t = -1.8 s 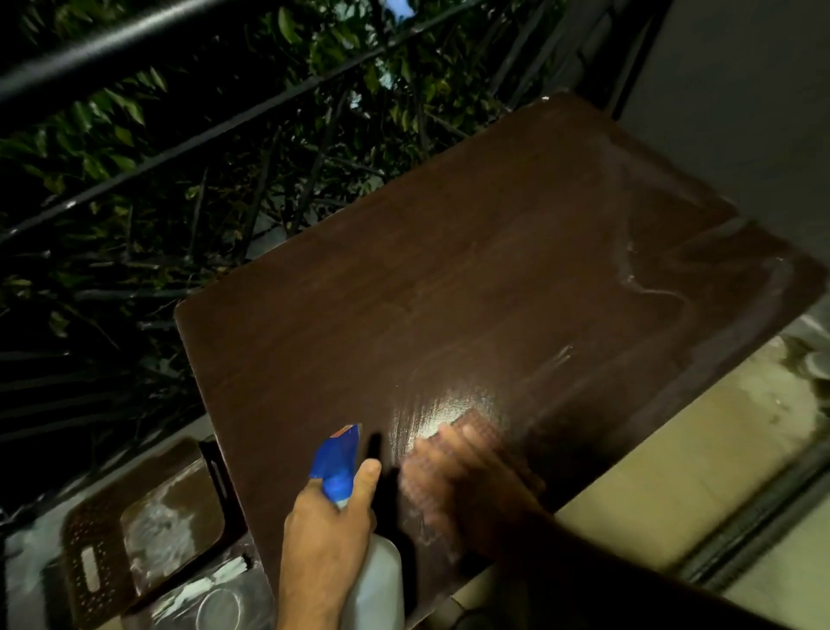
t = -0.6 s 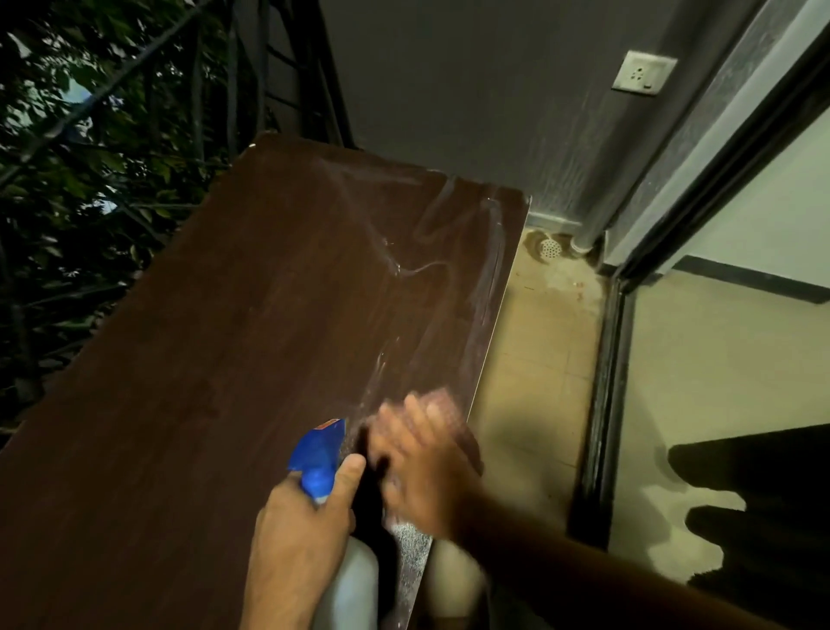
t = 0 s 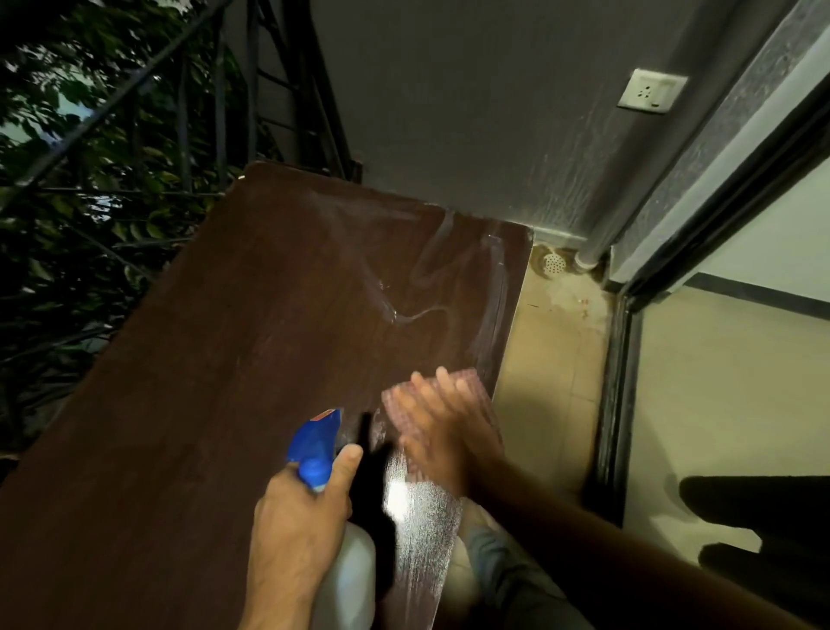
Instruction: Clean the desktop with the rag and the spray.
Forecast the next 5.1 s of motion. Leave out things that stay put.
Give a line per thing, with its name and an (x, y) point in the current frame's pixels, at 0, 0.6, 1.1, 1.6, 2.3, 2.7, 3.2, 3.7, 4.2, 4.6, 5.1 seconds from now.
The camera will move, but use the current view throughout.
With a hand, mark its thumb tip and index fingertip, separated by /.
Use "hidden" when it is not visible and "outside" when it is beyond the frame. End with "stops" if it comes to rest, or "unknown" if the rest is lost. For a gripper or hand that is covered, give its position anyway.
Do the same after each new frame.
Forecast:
white spray bottle with blue nozzle: (332, 526) (357, 479) (399, 424) (417, 392) (392, 393) (395, 371) (420, 289) (411, 282) (364, 320) (342, 314) (330, 320)
red checkered rag: (438, 413) (459, 400) (476, 389) (489, 361) (469, 403) (505, 292) (486, 343) (489, 283) (467, 258) (441, 356) (371, 246)
left hand: (345, 440)/(334, 490) (383, 407)/(355, 453) (433, 358)/(403, 395) (445, 330)/(419, 369) (422, 330)/(396, 364) (426, 305)/(397, 340) (449, 227)/(424, 260) (433, 220)/(414, 254) (381, 253)/(366, 289) (349, 245)/(340, 281) (331, 248)/(324, 285)

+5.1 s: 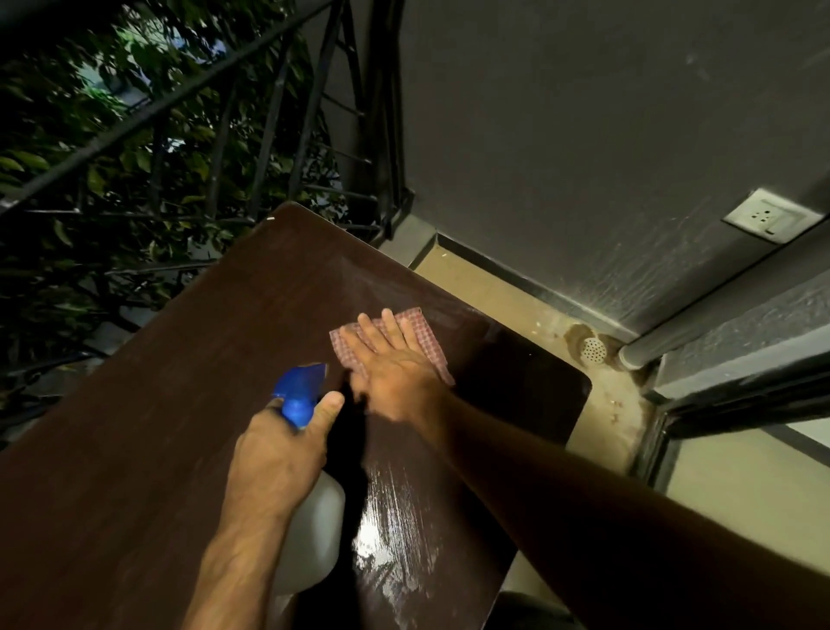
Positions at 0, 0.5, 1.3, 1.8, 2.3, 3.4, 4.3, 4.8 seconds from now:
white spray bottle with blue nozzle: (305, 483) (327, 393) (309, 414) (352, 453) outside outside hidden hidden
red checkered rag: (389, 351) (451, 435) (486, 350) (512, 373) (540, 398) outside hidden hidden
left hand: (331, 383)/(312, 420) (357, 309)/(336, 349) (340, 327)/(318, 364) (386, 366)/(361, 398) (285, 534)/(263, 562) outside unknown
right hand: (358, 387)/(354, 338) (420, 471)/(406, 423) (450, 370)/(441, 332) unknown

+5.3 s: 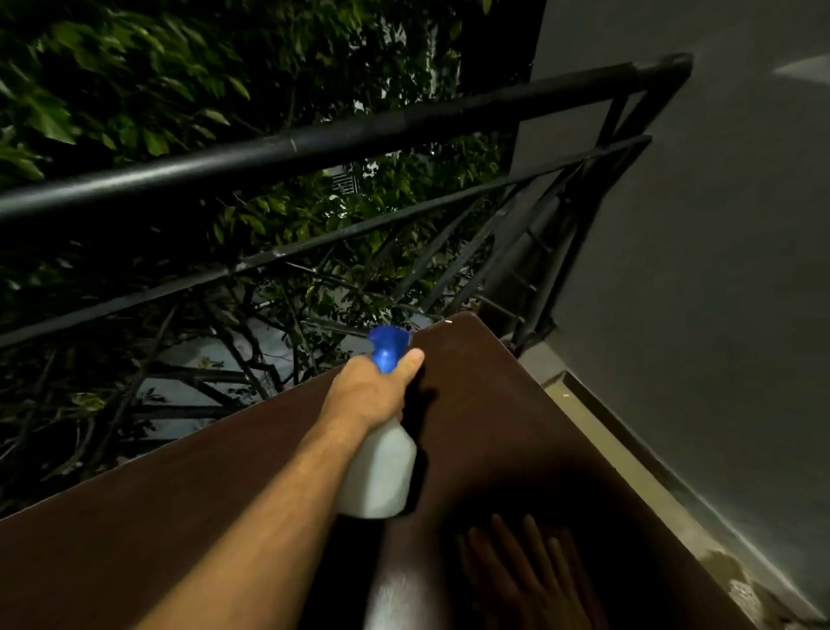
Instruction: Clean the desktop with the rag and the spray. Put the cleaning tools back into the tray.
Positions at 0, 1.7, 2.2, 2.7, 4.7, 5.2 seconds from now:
white spray bottle with blue nozzle: (381, 435) (378, 567) outside outside hidden hidden
red checkered rag: (532, 578) (586, 602) outside outside outside outside
left hand: (419, 348)/(398, 390) (430, 471)/(400, 520) outside outside unknown
right hand: (456, 607)/(474, 520) (538, 625)/(535, 560) unknown

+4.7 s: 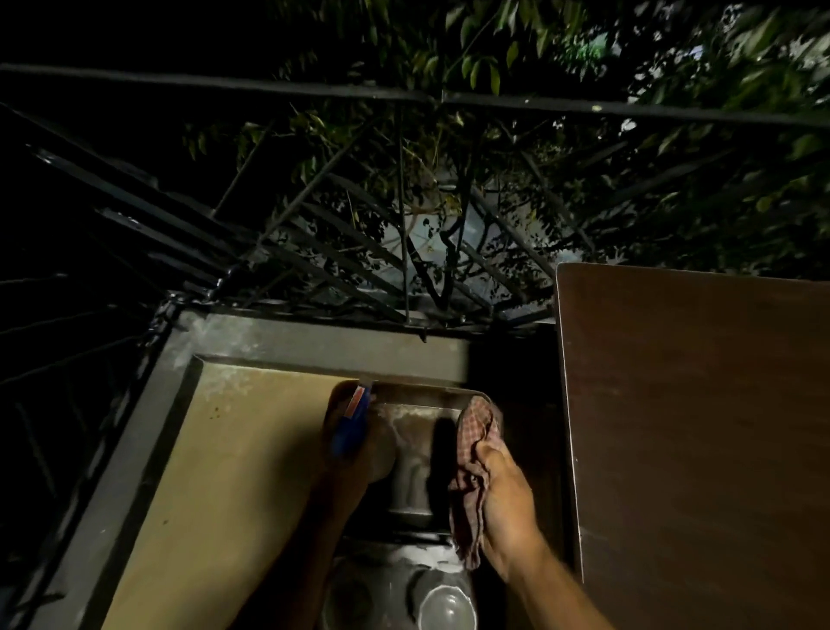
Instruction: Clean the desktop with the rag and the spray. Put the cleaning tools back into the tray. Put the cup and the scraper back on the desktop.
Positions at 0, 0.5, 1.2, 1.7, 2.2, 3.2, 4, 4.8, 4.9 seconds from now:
red checkered rag: (472, 474) (426, 449) (425, 473) stops
clear glass cup: (353, 600) (353, 600) (353, 600) (350, 602) (343, 608) (665, 520) outside outside outside
clear glass cup: (442, 603) (442, 603) (442, 603) (443, 611) (442, 621) (828, 499) outside outside outside
right hand: (479, 447)/(471, 430) (412, 451)/(422, 418) (429, 552)/(443, 521) outside/(459, 587) outside/(451, 590) outside outside outside outside

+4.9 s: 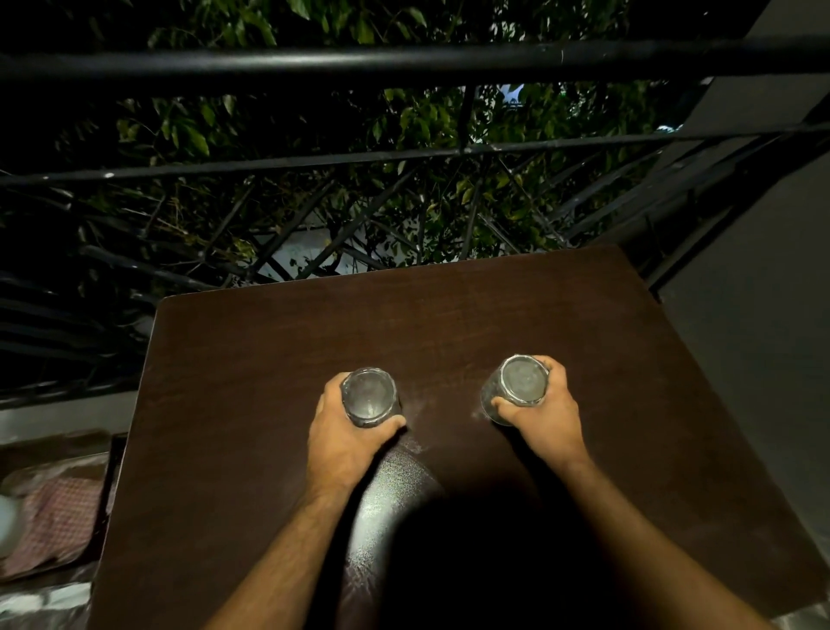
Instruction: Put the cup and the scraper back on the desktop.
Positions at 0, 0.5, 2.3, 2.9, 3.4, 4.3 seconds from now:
flat metal scraper with white insert: (41, 600) (41, 600) outside (27, 553) (361, 396) (443, 395)
left hand: (407, 420)/(359, 375) (390, 437)/(315, 368) outside outside (247, 504)/(228, 434) (311, 522)/(290, 456)
right hand: (492, 406)/(527, 362) (490, 393)/(545, 339) outside (4, 597)/(32, 534) (364, 431)/(387, 383) (436, 415)/(462, 397)

